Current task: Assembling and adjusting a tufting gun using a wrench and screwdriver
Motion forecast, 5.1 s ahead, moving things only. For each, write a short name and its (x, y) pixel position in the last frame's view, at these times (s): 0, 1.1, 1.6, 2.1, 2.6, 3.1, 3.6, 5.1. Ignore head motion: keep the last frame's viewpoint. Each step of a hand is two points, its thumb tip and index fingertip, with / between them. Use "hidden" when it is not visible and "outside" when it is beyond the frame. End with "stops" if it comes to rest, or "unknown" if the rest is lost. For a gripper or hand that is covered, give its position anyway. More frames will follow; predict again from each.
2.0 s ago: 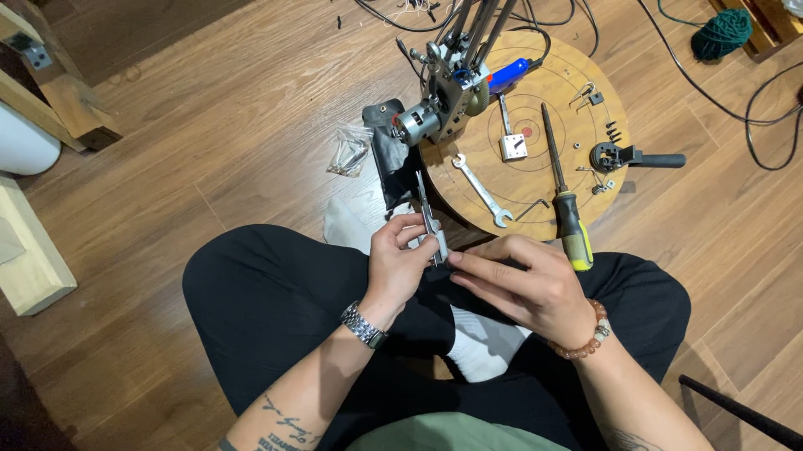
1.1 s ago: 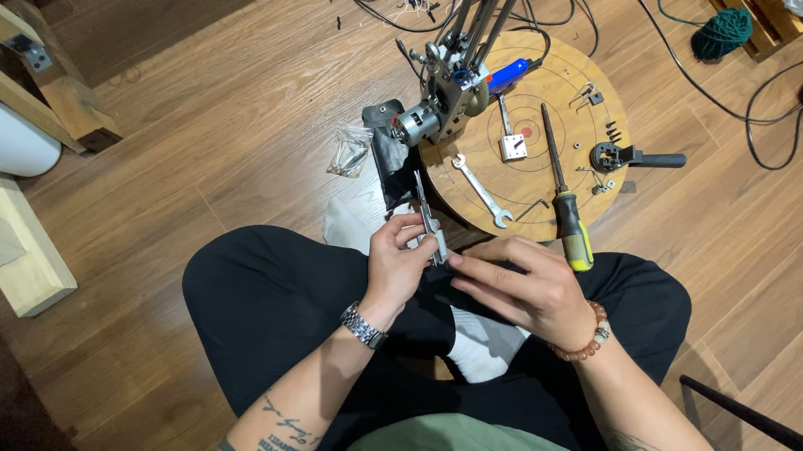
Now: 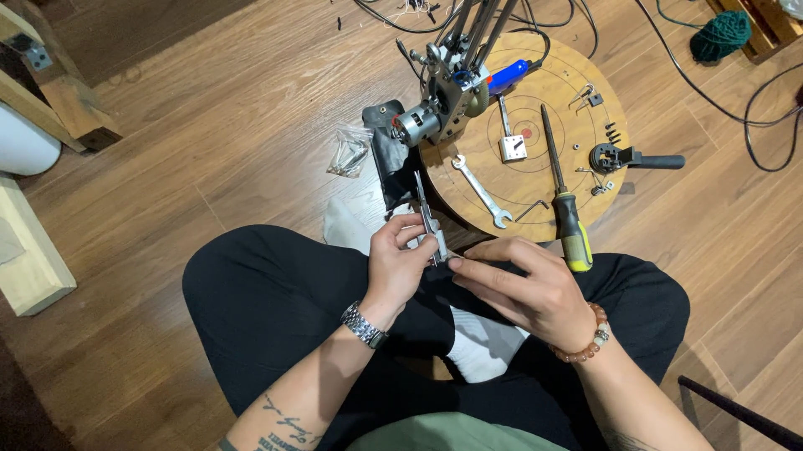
metal scissor assembly with slider block: (430, 225) (428, 226) (429, 225) (428, 225) (426, 226) (431, 226) (434, 237) (462, 253)
black-handled screwdriver: (467, 271) (466, 270) (469, 273) (470, 270) (507, 253) (507, 258) (501, 265) (508, 227)
left hand: (432, 238)/(428, 217) (432, 238)/(427, 218) (431, 239)/(427, 219) (431, 239)/(426, 219) (432, 234)/(428, 217) (441, 231)/(435, 223) (436, 224)/(441, 217) (472, 253)/(480, 245)
right hand: (466, 276)/(454, 265) (469, 278)/(451, 257) (464, 282)/(458, 270) (468, 277)/(459, 262) (529, 260)/(549, 242) (529, 278)/(507, 251) (515, 291)/(495, 256) (486, 232)/(473, 230)

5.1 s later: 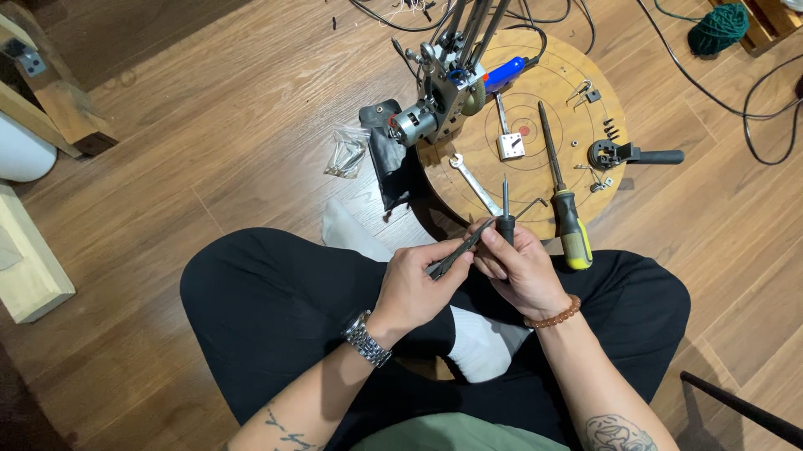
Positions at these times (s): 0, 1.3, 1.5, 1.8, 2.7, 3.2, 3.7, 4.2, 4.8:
metal scissor assembly with slider block: (459, 252) (475, 235) (469, 248) (437, 234) (431, 230) (429, 230) (425, 231) (418, 230) (416, 231)
black-handled screwdriver: (506, 225) (526, 233) (505, 244) (507, 219) (484, 234) (481, 242) (479, 245) (468, 253) (465, 254)
left hand: (469, 252)/(477, 244) (473, 260)/(459, 198) (479, 273)/(483, 218) (447, 244)/(452, 212) (444, 232)/(448, 209) (440, 232)/(444, 211) (437, 231)/(440, 207) (404, 221)/(433, 212) (401, 224)/(430, 222)
right hand: (484, 230)/(470, 229) (495, 246)/(496, 220) (479, 257)/(472, 233) (490, 240)/(489, 199) (494, 254)/(475, 232) (489, 270)/(463, 232) (487, 279)/(458, 236) (470, 287)/(450, 237) (465, 284)/(446, 243)

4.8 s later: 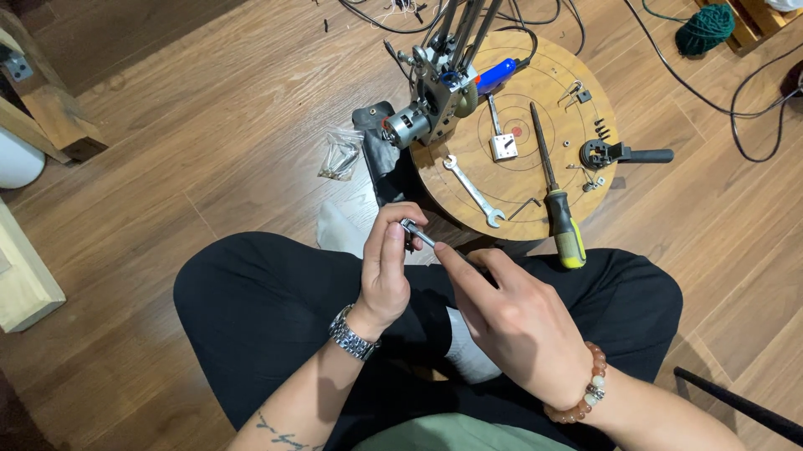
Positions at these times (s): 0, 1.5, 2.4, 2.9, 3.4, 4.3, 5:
black-handled screwdriver: (459, 256) (461, 266) (468, 276) (464, 267) (468, 275) (472, 262) (461, 256)
left hand: (395, 226)/(424, 224) (401, 235)/(429, 236) (403, 242)/(429, 238) (403, 235)/(423, 224) (410, 245)/(429, 232) (398, 225)/(424, 223) (405, 226)/(428, 224)
right hand: (460, 286)/(440, 245) (459, 289)/(441, 252) (480, 277)/(443, 256) (451, 282)/(448, 251) (457, 287)/(446, 257) (468, 264)/(451, 245) (459, 278)/(446, 241)

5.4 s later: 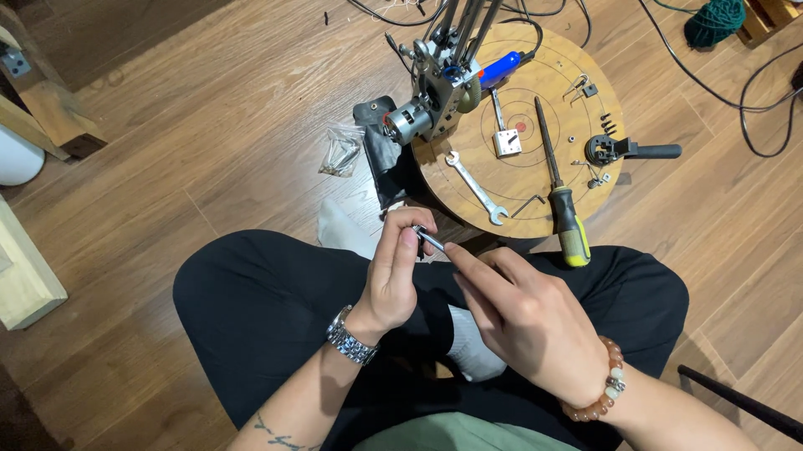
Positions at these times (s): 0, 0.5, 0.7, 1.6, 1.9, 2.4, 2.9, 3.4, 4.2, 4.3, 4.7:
metal scissor assembly with slider block: (419, 239) (417, 233) (416, 233) (418, 232) (404, 226) (411, 241) (412, 239) (414, 238) (413, 235) stops
black-handled screwdriver: (462, 258) (464, 261) (465, 262) (467, 259) (463, 250) (459, 243) (456, 231) (460, 233) (457, 238) stops
left hand: (408, 233)/(432, 228) (407, 233)/(428, 227) (407, 233)/(426, 225) (404, 230)/(428, 227) (377, 203)/(399, 199) (395, 199)/(415, 209) (400, 202)/(420, 210) (405, 210)/(422, 217) (402, 209)/(420, 216) (400, 209)/(418, 216) (396, 210)/(416, 217)
right hand: (460, 284)/(447, 244) (455, 272)/(434, 243) (458, 266)/(438, 241) (467, 256)/(440, 241) (463, 246)/(439, 228) (457, 263)/(442, 227) (450, 259)/(441, 224) (456, 263)/(436, 223) (453, 267)/(431, 221) (451, 269)/(430, 222) (443, 264)/(426, 224)

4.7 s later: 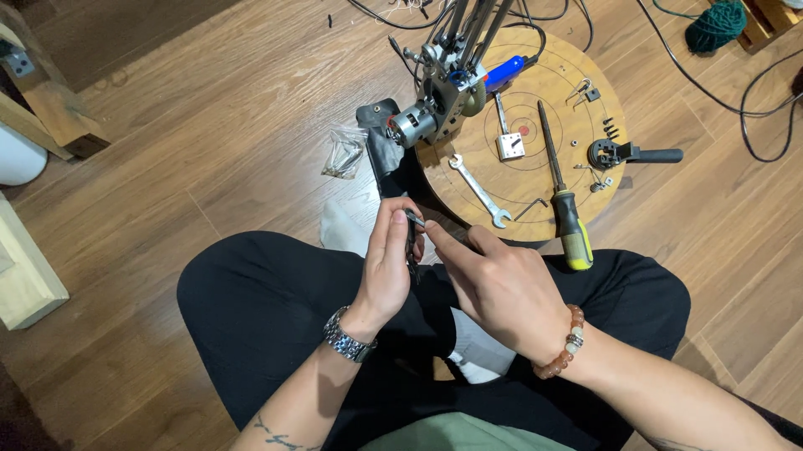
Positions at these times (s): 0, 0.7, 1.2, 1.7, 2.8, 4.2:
black-handled screwdriver: (457, 242) (456, 248) (453, 227) (452, 234) (530, 199) (529, 154)
left hand: (399, 212)/(420, 219) (400, 212)/(418, 217) (404, 204)/(426, 206) (404, 211)/(425, 214) (398, 200)/(421, 203) (368, 192)/(390, 188)
right hand: (446, 267)/(429, 226) (446, 253)/(427, 223) (449, 253)/(436, 215) (452, 259)/(432, 219) (519, 212)/(519, 180) (431, 280)/(428, 256)

